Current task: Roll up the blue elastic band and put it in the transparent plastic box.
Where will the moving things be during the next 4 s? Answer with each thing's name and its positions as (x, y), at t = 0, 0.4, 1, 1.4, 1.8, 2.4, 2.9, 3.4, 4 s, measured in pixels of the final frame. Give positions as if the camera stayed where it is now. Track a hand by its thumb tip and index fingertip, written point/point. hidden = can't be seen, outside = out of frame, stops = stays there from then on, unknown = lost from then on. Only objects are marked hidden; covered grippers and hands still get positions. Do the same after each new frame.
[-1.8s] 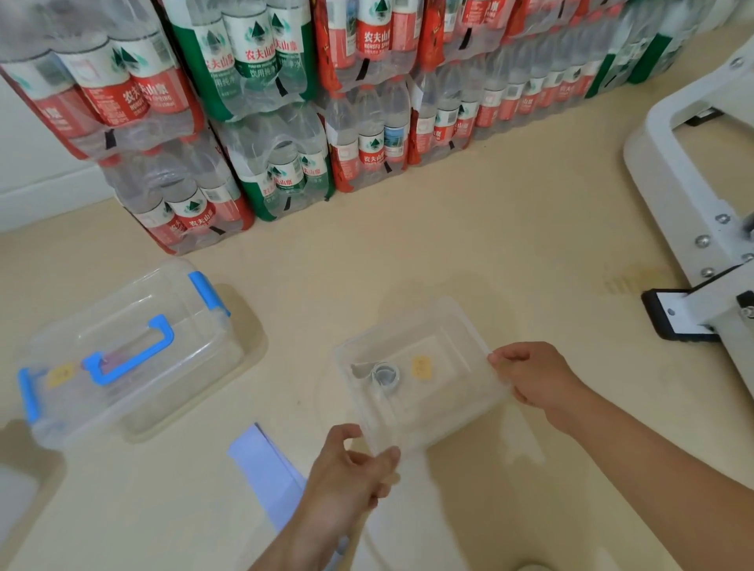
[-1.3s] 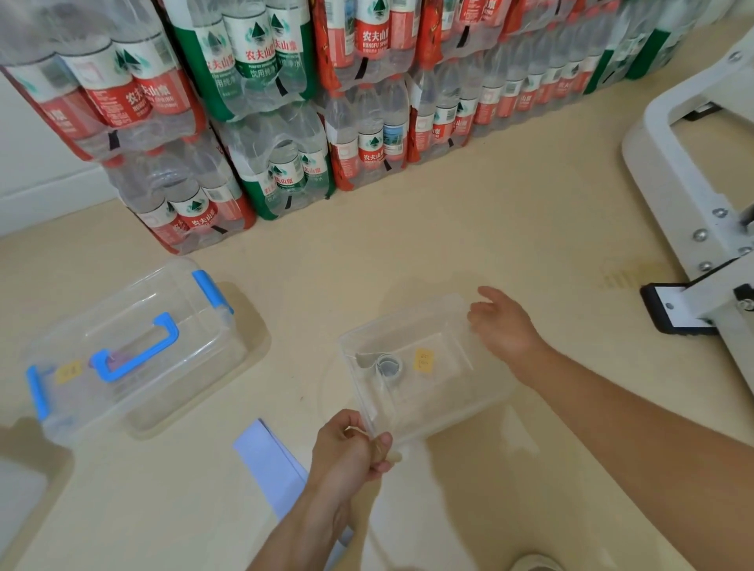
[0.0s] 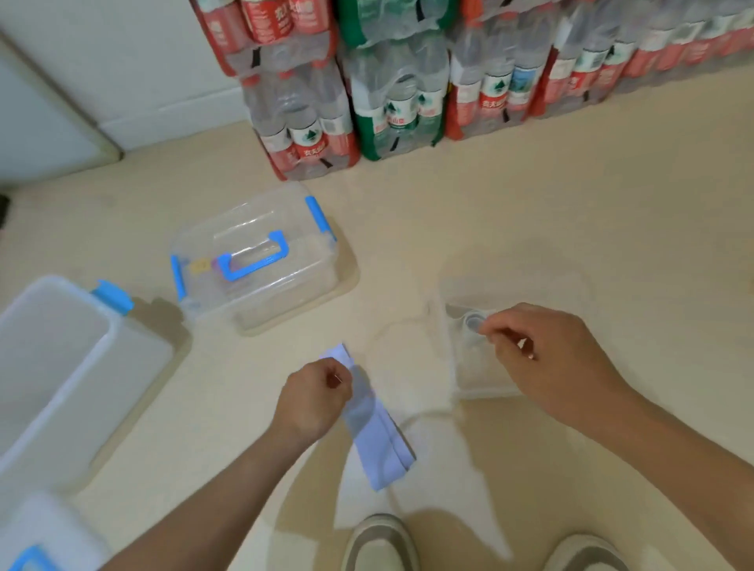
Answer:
blue elastic band: (371, 421) (353, 397) hidden hidden hidden hidden hidden hidden hidden
left hand: (342, 379)/(344, 393) (380, 438)/(382, 434) unknown
right hand: (497, 337)/(475, 338) (440, 478)/(420, 482) unknown

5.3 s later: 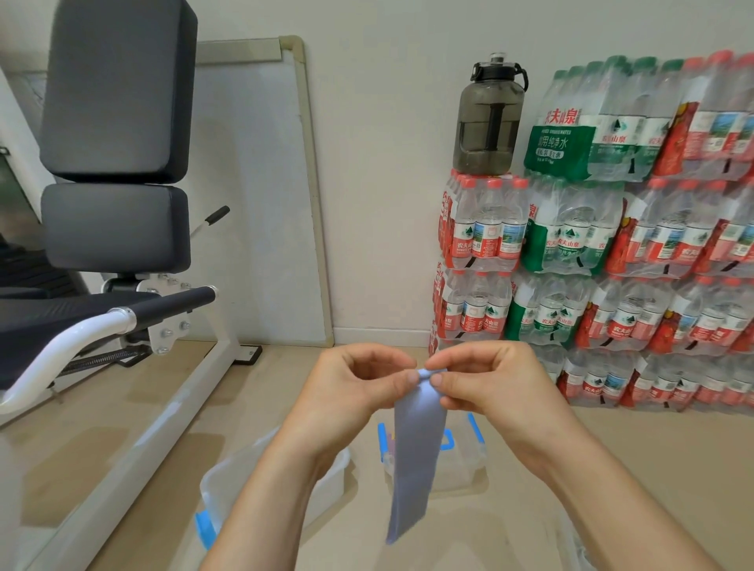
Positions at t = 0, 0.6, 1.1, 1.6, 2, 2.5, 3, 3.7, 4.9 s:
blue elastic band: (415, 450) (404, 451) (411, 441) (415, 434) (425, 436) (422, 437) (416, 429) (428, 435) (427, 428)
left hand: (420, 376)/(419, 372) (415, 371)/(407, 357) (416, 369)/(417, 360) (410, 374)/(421, 362) (416, 365)/(415, 359) (407, 380)/(405, 364) (409, 365)/(406, 356) (411, 366)/(413, 362) (415, 360)/(420, 364)
right hand: (431, 381)/(423, 368) (426, 366)/(418, 359) (430, 358)/(421, 343) (421, 360)/(409, 354) (423, 362)/(419, 349) (427, 364)/(419, 354) (429, 365)/(420, 348) (431, 368)/(426, 357) (429, 362)/(428, 360)

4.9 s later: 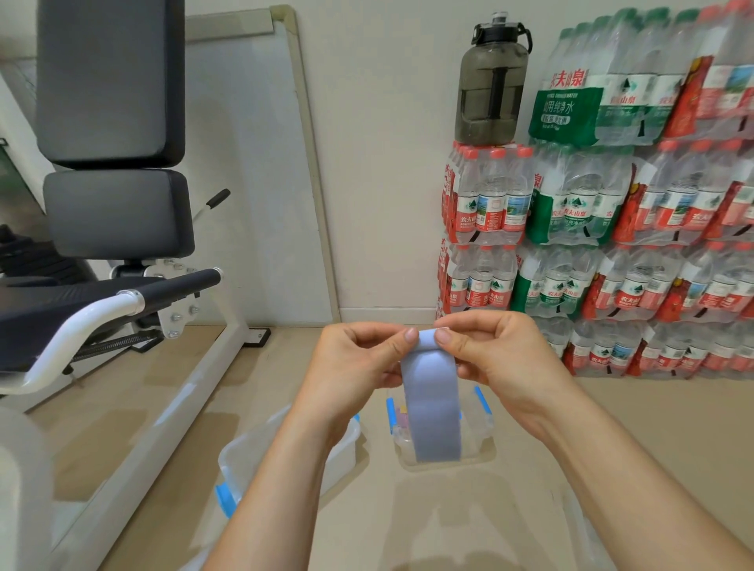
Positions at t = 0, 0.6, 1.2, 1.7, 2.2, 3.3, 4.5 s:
blue elastic band: (431, 394) (439, 394) (427, 385) (424, 383) (406, 390) (417, 386) (414, 362)
left hand: (418, 329)/(423, 333) (424, 338)/(423, 331) (418, 348)/(414, 330) (414, 345)/(407, 326) (418, 331)/(413, 328) (420, 338)/(415, 329) (407, 320)/(409, 317)
right hand: (432, 331)/(431, 329) (434, 332)/(431, 332) (437, 321)/(426, 327) (423, 324)/(413, 313) (421, 329)/(418, 313) (422, 331)/(425, 321) (430, 336)/(431, 318)

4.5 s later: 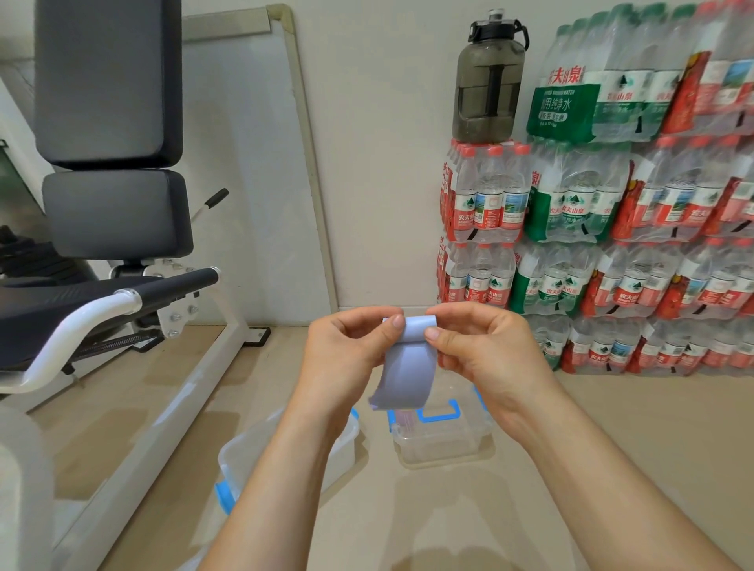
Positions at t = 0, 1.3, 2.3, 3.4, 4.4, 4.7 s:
blue elastic band: (408, 359) (412, 349) (415, 351) (424, 342) (413, 333) (428, 348)
left hand: (401, 317)/(403, 315) (403, 313)/(409, 316) (407, 329)/(408, 317) (429, 368)/(431, 307) (418, 336)/(407, 326) (419, 338)/(422, 312)

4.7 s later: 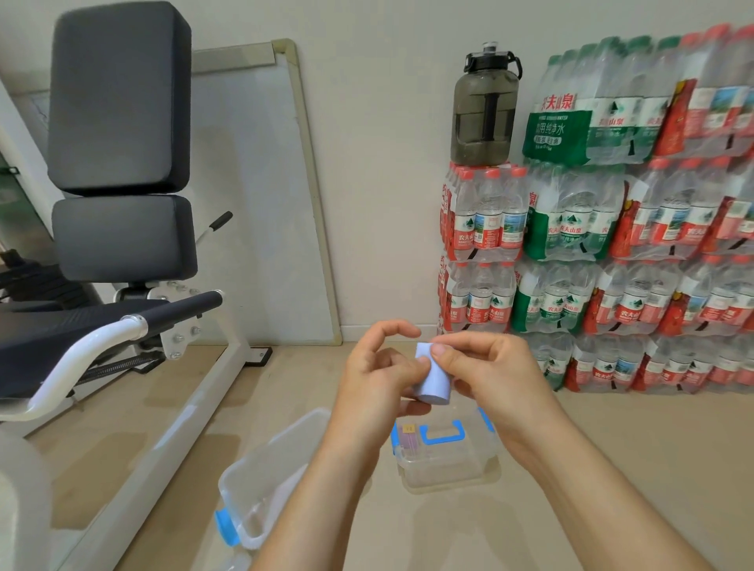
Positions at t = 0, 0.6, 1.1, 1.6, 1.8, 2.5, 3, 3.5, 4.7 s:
blue elastic band: (432, 373) (449, 393) (384, 420) (322, 506) (350, 499) (391, 452) (423, 537) (412, 569) (393, 547)
translucent plastic box with blue latches: (280, 477) (280, 477) (280, 477) (280, 477) (280, 477) (353, 543) outside stops
left hand: (423, 363)/(426, 337) (471, 423)/(446, 397) (396, 448)/(381, 419) (329, 533)/(318, 503) (322, 513)/(320, 495) outside outside/(416, 566) outside/(410, 551) outside/(387, 541)
right hand: (429, 348)/(425, 344) (436, 365)/(434, 348) (380, 424)/(368, 397) (320, 500)/(316, 507) (351, 491)/(344, 489) (394, 440)/(386, 440) (432, 530)/(423, 525) (418, 555)/(412, 553) (396, 560)/(390, 540)

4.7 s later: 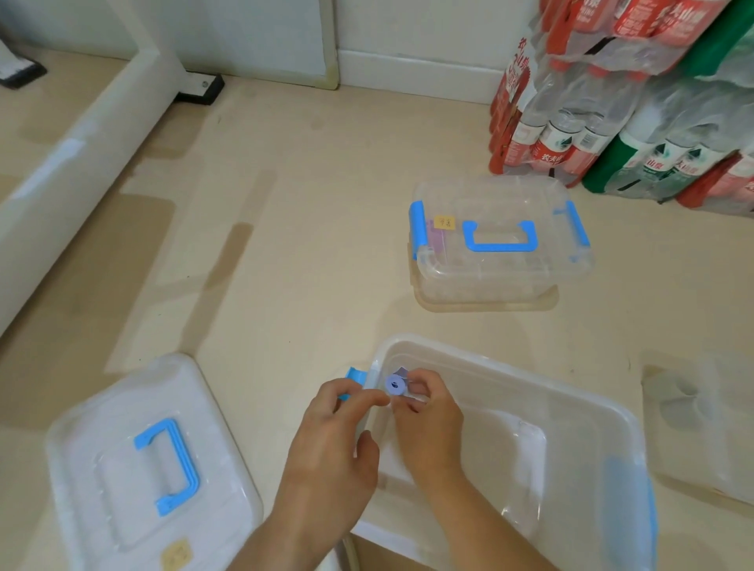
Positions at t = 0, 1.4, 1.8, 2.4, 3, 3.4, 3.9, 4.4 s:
blue elastic band: (397, 383) (369, 407) hidden hidden hidden hidden hidden hidden
translucent plastic box with blue latches: (507, 459) (507, 459) (507, 459) (507, 459) (507, 459) (467, 487) (469, 477) (471, 477)
whitish plastic lid with blue handle: (153, 471) (125, 420) (407, 481) (499, 460) (490, 466) (479, 462) (480, 455) (483, 456)
left hand: (364, 428)/(398, 395) (52, 511)/(45, 491) (197, 340)/(188, 306) (393, 365)/(396, 384) (372, 413)/(388, 390) (371, 414)/(334, 379) (366, 412)/(354, 419) (353, 420)/(346, 431)
right hand: (400, 400)/(397, 378) (181, 444)/(192, 377) (612, 409)/(564, 354) (659, 484)/(655, 439) (650, 498)/(641, 479) (630, 491)/(622, 500) (614, 483)/(605, 489) (620, 502)/(627, 487)

